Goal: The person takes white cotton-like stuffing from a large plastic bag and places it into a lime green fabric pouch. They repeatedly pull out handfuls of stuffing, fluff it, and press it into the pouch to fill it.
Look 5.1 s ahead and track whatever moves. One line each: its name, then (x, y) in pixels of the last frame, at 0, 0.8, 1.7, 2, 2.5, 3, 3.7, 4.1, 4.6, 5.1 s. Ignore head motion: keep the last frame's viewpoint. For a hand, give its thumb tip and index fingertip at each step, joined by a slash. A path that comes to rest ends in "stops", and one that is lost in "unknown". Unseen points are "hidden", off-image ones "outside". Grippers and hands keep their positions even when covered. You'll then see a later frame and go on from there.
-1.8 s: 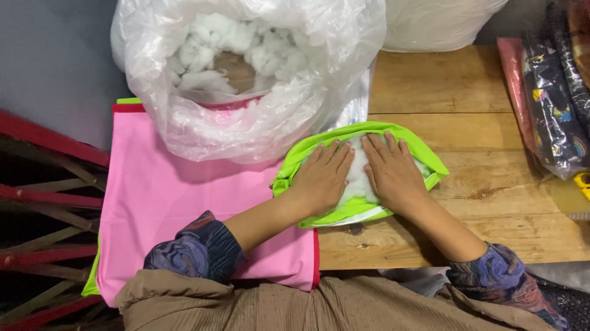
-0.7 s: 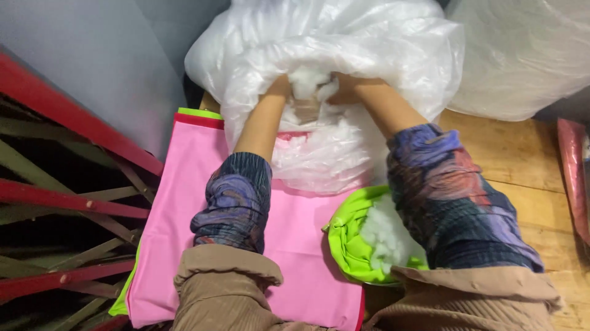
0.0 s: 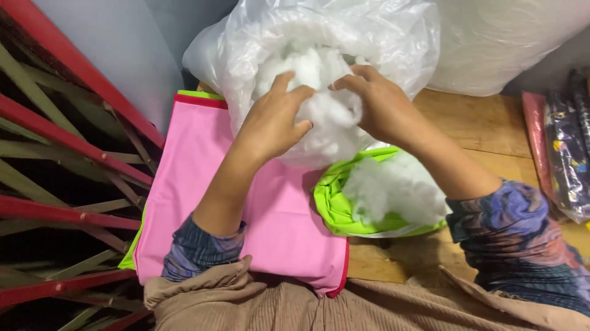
handful of white stuffing: (321, 92) (368, 104) (375, 130) (367, 135) (409, 138) (372, 136) (373, 135) (406, 120) (374, 153) (390, 142)
left hand: (305, 123)/(310, 93) (357, 111)/(349, 62) (358, 139)/(364, 133) (345, 145)/(333, 144) (346, 126)/(340, 133) (349, 144)/(363, 139) (362, 152)/(374, 130) (339, 132)/(347, 124) (360, 164)/(380, 132) (349, 151)/(375, 116)
right hand: (348, 118)/(334, 89) (393, 121)/(400, 98) (421, 126)/(434, 93) (391, 132)/(389, 127) (497, 163)/(525, 145) (385, 144)/(396, 107) (395, 131)/(398, 129) (494, 125)/(491, 120) (408, 151)/(408, 149) (449, 146)/(458, 137)

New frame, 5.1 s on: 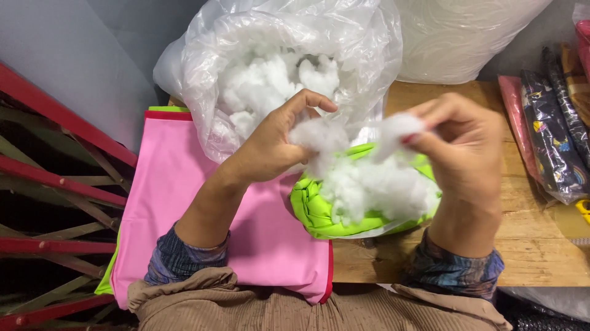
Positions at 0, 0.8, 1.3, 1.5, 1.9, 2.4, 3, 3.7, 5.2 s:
handful of white stuffing: (350, 138) (326, 131) (365, 131) (334, 135) (427, 129) (331, 144) (378, 124) (343, 137) (371, 127)
left hand: (313, 152)/(334, 113) (332, 127)/(330, 108) (327, 138)/(333, 117) (336, 151)/(340, 122) (329, 134)/(327, 118) (317, 158)/(332, 125) (331, 135)/(329, 133) (333, 144)/(339, 138) (334, 130)/(327, 127)
right hand: (407, 137)/(415, 127) (348, 146)/(349, 139) (404, 141)/(402, 130) (356, 146)/(359, 145) (449, 131)/(466, 116) (334, 158)/(329, 114) (399, 130)/(401, 115) (352, 146)/(353, 141) (390, 136)/(389, 119)

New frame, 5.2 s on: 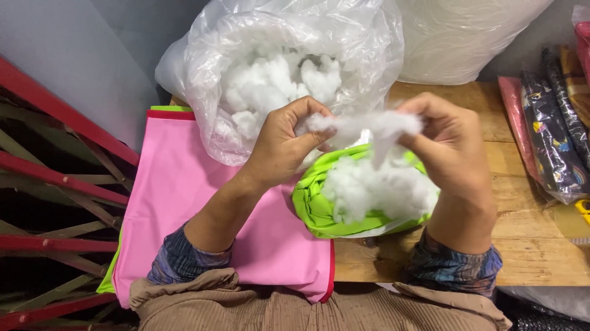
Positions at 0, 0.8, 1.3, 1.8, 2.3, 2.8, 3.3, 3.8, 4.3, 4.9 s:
handful of white stuffing: (373, 127) (340, 130) (443, 155) (351, 131) (491, 155) (345, 140) (448, 144) (409, 147) (357, 145) (378, 145)
left hand: (337, 130)/(330, 126) (335, 136)/(335, 112) (332, 133)/(328, 117) (339, 136)/(335, 106) (329, 121)/(319, 115) (334, 153)/(340, 116) (328, 137)/(327, 125) (329, 135)/(332, 90) (334, 140)/(340, 130) (336, 128)/(325, 115)
right hand: (392, 135)/(392, 119) (348, 147)/(349, 139) (455, 147)/(459, 134) (365, 146)/(369, 138) (519, 157)/(509, 143) (354, 153)/(348, 123) (476, 157)/(454, 120) (411, 163)/(417, 142) (360, 156)/(376, 147) (386, 162)/(391, 147)

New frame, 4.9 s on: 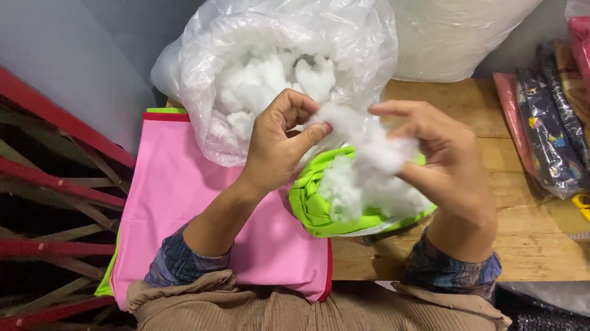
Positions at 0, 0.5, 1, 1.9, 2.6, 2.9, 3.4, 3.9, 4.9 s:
handful of white stuffing: (371, 143) (407, 137) (414, 163) (442, 171) (381, 148) (507, 177) (396, 176) (389, 177) (385, 181)
left hand: (329, 126)/(318, 114) (329, 131)/(322, 128) (313, 120)/(313, 108) (315, 119)/(316, 102) (333, 142)/(325, 129) (316, 121)/(308, 115) (355, 166)/(365, 166) (373, 181)/(378, 170) (381, 191)/(380, 156)
right hand: (379, 160)/(384, 145) (418, 152)/(432, 133) (433, 174)/(435, 120) (459, 179)/(451, 156) (382, 156)/(385, 139) (576, 178)/(511, 148) (411, 188)/(407, 172) (389, 213)/(378, 183) (390, 180)/(385, 151)

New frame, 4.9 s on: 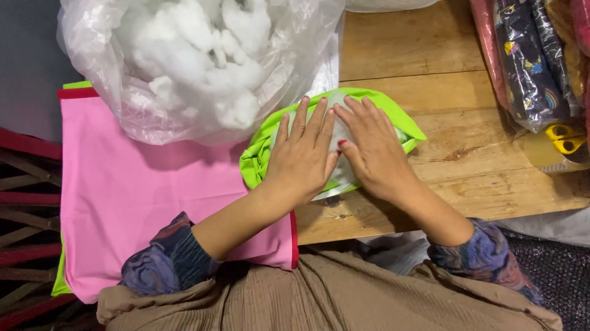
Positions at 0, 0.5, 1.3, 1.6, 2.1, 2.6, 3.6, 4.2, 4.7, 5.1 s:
handful of white stuffing: hidden (229, 97) (208, 82) (246, 61) (251, 68) (268, 61) (246, 85) (243, 81) (277, 44) (273, 76)
left hand: (336, 153)/(331, 113) (329, 158)/(325, 119) (169, 104)/(150, 35) (232, 117)/outside (219, 79)/(217, 23) (222, 88)/(219, 52) (235, 105)/(228, 72) (225, 95)/(223, 47) (221, 84)/(205, 57) (234, 103)/(225, 27)
right hand: (342, 141)/(336, 107) (334, 141)/(327, 112) (202, 92)/(185, 75) (243, 67)/(229, 47) (257, 81)/(257, 54) (331, 45)/(347, 31) (337, 44)/(343, 45) (260, 102)/(272, 94) (329, 53)/(357, 45) (303, 93)/(321, 76)

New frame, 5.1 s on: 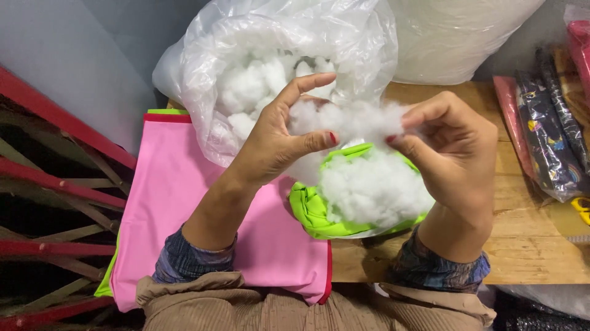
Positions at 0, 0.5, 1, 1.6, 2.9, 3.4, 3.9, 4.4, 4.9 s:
handful of white stuffing: (346, 122) (399, 109) (354, 130) (381, 126) (339, 135) (439, 114) (344, 115) (369, 119) (385, 127)
left hand: (339, 137)/(336, 84) (325, 119)/(327, 117) (322, 127)/(339, 101) (320, 131)/(324, 91) (338, 148)/(337, 95) (335, 128)/(326, 109) (337, 129)/(331, 97) (328, 114)/(320, 107) (335, 126)/(329, 115)
right hand: (387, 137)/(405, 126) (443, 116)/(473, 104) (379, 147)/(395, 99) (386, 140)/(401, 125) (348, 140)/(348, 125) (447, 126)/(448, 109) (363, 129)/(371, 119) (404, 143)/(411, 122) (409, 145)/(419, 114)

